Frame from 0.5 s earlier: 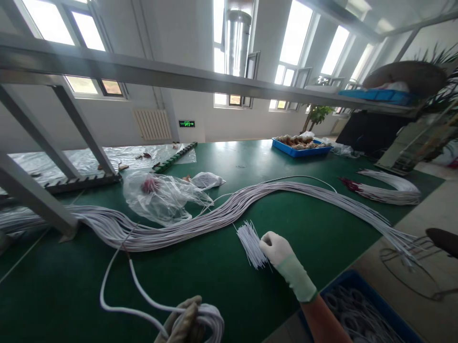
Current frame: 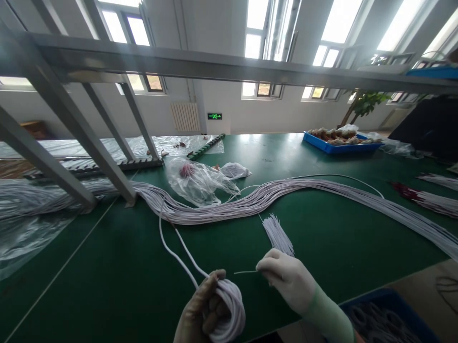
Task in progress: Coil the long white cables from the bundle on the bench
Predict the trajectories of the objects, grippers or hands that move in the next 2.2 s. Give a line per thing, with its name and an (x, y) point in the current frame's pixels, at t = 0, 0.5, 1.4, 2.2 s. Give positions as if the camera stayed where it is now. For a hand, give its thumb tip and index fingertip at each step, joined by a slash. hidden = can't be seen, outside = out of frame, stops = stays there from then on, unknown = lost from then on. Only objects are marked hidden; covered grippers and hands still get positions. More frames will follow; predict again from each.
long white cable: (228, 310) (234, 316) (232, 318) (231, 320)
white twist tie: (247, 272) (223, 315) hidden hidden
left hand: (213, 275)/(222, 274) (217, 277)/(229, 280) (228, 281)/(229, 278) (229, 291)/(231, 287)
right hand: (265, 269)/(257, 272) (243, 291)/(236, 296) (225, 308)/(223, 269) (228, 282)/(222, 293)

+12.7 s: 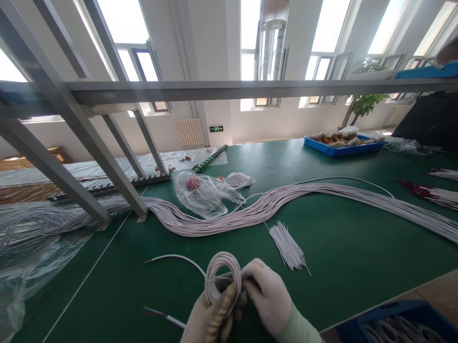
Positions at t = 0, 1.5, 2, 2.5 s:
long white cable: (223, 277) (214, 278) (218, 305) (216, 304)
white twist tie: (210, 278) (198, 282) hidden hidden
white twist tie: (237, 276) hidden (235, 265) (231, 267)
left hand: (233, 285)/(236, 288) (220, 281)/(220, 291) (221, 292)/(219, 283) (221, 298)/(217, 297)
right hand: (246, 279)/(240, 285) (231, 273)/(222, 261) (234, 285)/(222, 273) (233, 281)/(220, 275)

